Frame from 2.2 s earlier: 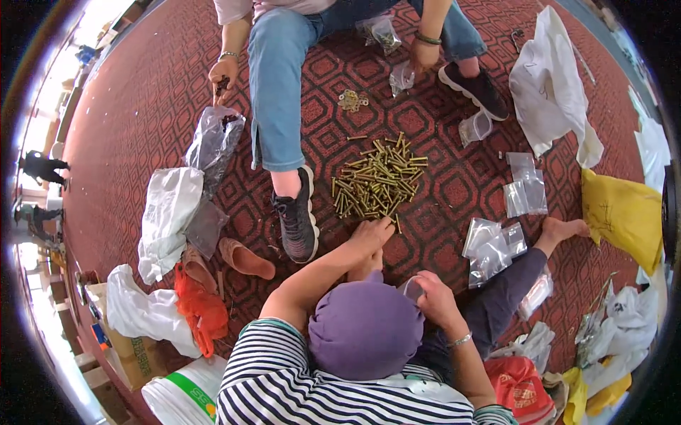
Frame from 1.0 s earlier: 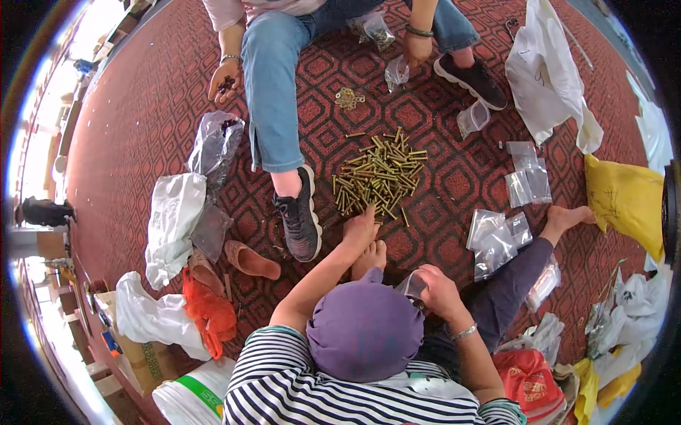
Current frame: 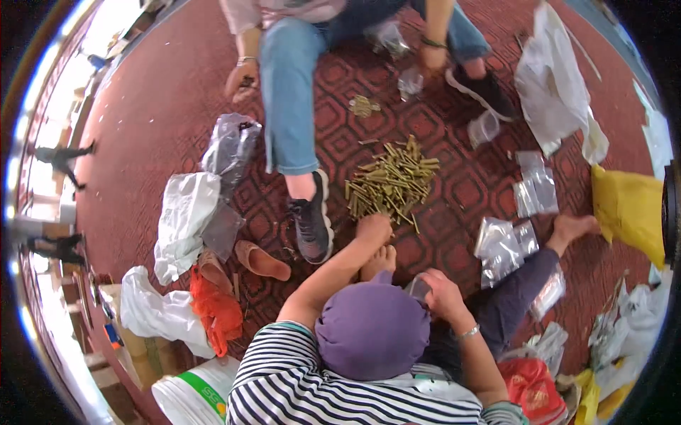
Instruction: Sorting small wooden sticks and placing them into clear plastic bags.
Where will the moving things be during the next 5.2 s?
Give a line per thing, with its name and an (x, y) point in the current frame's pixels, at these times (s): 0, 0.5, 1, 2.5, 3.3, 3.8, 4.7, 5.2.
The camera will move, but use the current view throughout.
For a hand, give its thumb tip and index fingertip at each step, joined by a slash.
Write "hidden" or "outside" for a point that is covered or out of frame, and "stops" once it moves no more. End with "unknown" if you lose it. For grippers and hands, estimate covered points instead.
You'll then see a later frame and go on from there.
handful of brass screws: hidden (366, 228) (373, 225) hidden hidden (398, 229) (401, 234) (397, 236)
left hand: (385, 227)/(380, 227) (362, 224)/(371, 220) (345, 206)/(375, 207) (388, 223)/(382, 219) (382, 229)/(380, 228) (401, 232)/(405, 232) (401, 222)/(410, 222) (401, 229)/(407, 223)

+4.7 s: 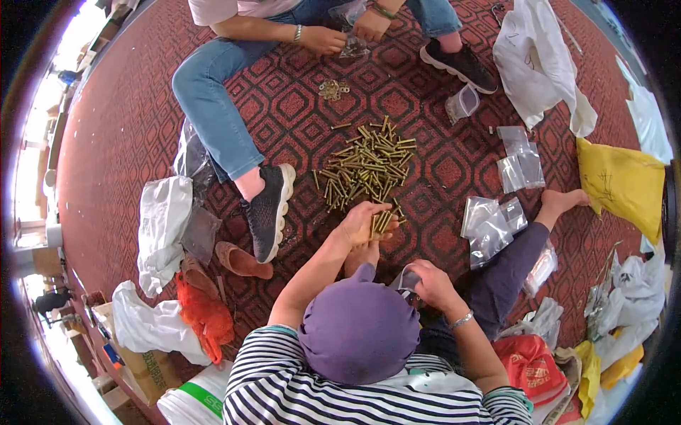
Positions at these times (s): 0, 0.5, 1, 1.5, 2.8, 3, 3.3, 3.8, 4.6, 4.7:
small clear plastic bag: (404, 279) (403, 280) (405, 281) (404, 281) (406, 277) (419, 267) (429, 251) (430, 232) (428, 239) (425, 241)
handful of brass screws: (382, 221) (378, 222) (384, 212) (390, 200) hidden hidden (403, 223) (413, 221) (433, 216) (433, 209)
left hand: (381, 208)/(391, 207) (382, 215)/(388, 208) (393, 213)/(395, 208) (393, 206)/(396, 206) (383, 228)/(385, 226) (392, 224)/(395, 221) (396, 223)/(400, 222) (427, 242)/(433, 239) (441, 221)/(443, 212) (441, 216)/(443, 207)
right hand: (418, 283)/(409, 270) (416, 282)/(408, 270) (418, 284)/(409, 271) (416, 283)/(408, 272) (419, 282)/(412, 270) (431, 271)/(426, 257) (440, 257)/(438, 242) (428, 248)/(428, 232) (429, 242)/(435, 221) (426, 243)/(433, 222)

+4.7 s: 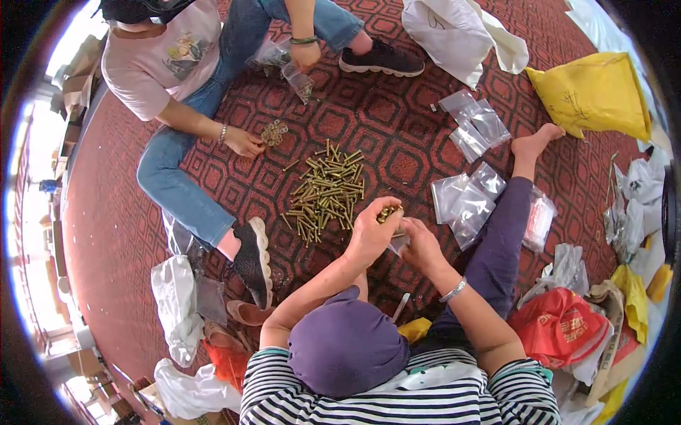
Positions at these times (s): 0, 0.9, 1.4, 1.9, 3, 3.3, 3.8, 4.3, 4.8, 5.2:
handful of brass screws: (388, 214) (392, 214) (410, 235) (403, 245) (409, 239) (408, 240) (407, 240) (406, 240) (407, 243) (417, 245)
handful of brass screws: hidden hidden hidden hidden hidden hidden (349, 232) (353, 229) (364, 227) (375, 225)
left hand: (398, 217)/(398, 207) (402, 210)/(407, 204) (357, 198)/(364, 193) (352, 229)/(344, 230) (345, 217)/(340, 215) (346, 224)/(342, 222) (348, 233)/(351, 219) (355, 216)/(357, 209) (389, 229)/(394, 217) (379, 240)/(381, 236)
right hand: (401, 245)/(399, 223) (390, 234)/(386, 216) (411, 241)/(410, 221) (412, 250)/(406, 229) (418, 251)/(411, 229) unknown

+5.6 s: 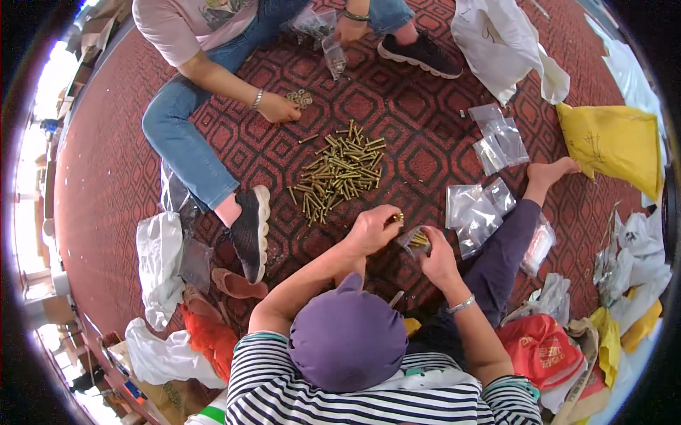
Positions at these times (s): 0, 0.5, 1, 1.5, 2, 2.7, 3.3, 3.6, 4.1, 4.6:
handful of brass screws: hidden hidden hidden hidden (318, 218) (315, 223) (312, 226) (315, 222) (326, 240) hidden
left hand: (398, 223)/(401, 217) (316, 210)/(304, 199) (315, 215)/(308, 208) (313, 215)/(315, 208) (315, 218)/(319, 216) (321, 204)/(316, 209) (312, 213)/(315, 216) (305, 209)/(309, 206) (323, 234)/(326, 228) (326, 218)/(327, 218)

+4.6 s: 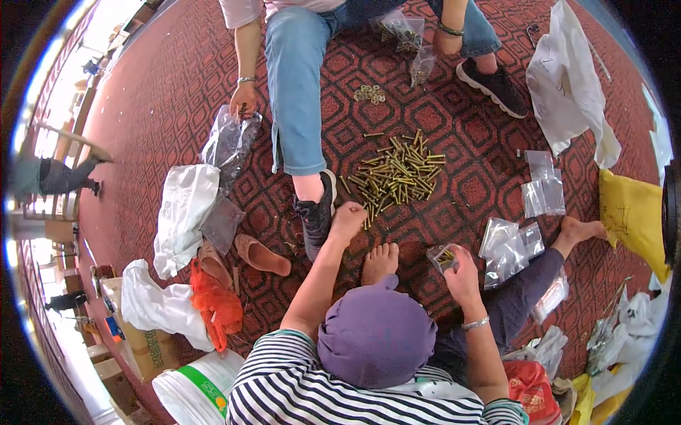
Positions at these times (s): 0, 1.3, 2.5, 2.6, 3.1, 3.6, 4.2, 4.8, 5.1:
small clear plastic bag: (443, 257) (430, 251) (491, 133) (493, 131) (496, 126) stops
small clear plastic bag: (534, 199) (534, 199) (534, 199) (534, 199) (535, 195) (515, 209) (526, 236) (477, 273) (466, 268)
left hand: (368, 215)/(368, 215) (446, 230)/(452, 234) (422, 224)/(426, 221) (419, 224)/(422, 223) (370, 214)/(357, 197) (410, 187)/(390, 169) (362, 212)/(358, 201) (393, 203)/(389, 197) (387, 195)/(384, 197)
right hand: (451, 270)/(450, 247) (423, 252)/(429, 233) (500, 133)/(493, 125) (507, 129)/(502, 127) (531, 208)/(534, 197) (514, 232)/(524, 215) (511, 251)/(520, 241) (485, 278)/(487, 270) (482, 273)/(482, 264)

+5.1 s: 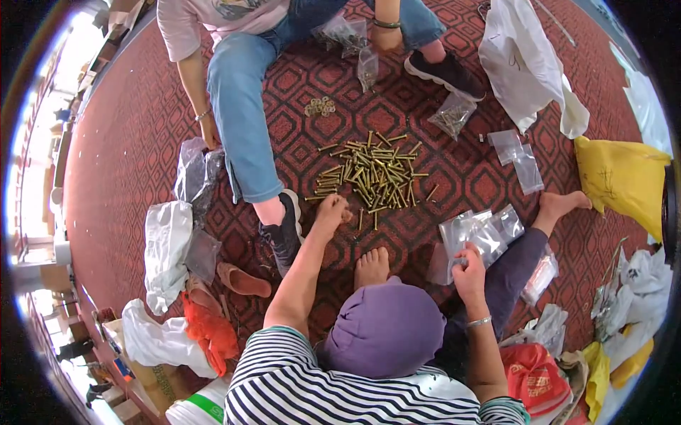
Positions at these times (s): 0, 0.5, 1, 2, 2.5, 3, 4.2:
small clear plastic bag: (442, 265) (438, 269) (435, 270) (428, 273) (430, 271) (425, 273) (416, 262)
handful of brass screws: hidden hidden (360, 222) (383, 226) (366, 232) (347, 238) (414, 234)
left hand: (351, 205)/(350, 206) (377, 213)/(373, 212) (365, 216)/(373, 212) (379, 227)/(377, 229) (366, 196)/(359, 206) (358, 211)/(357, 218) (415, 243)/(414, 245)
right hand: (459, 268)/(457, 259) (455, 271)/(453, 261) (452, 271)/(449, 260) (440, 272)/(436, 262) (437, 271)/(432, 259) (436, 275)/(432, 264) (419, 249)/(419, 229)

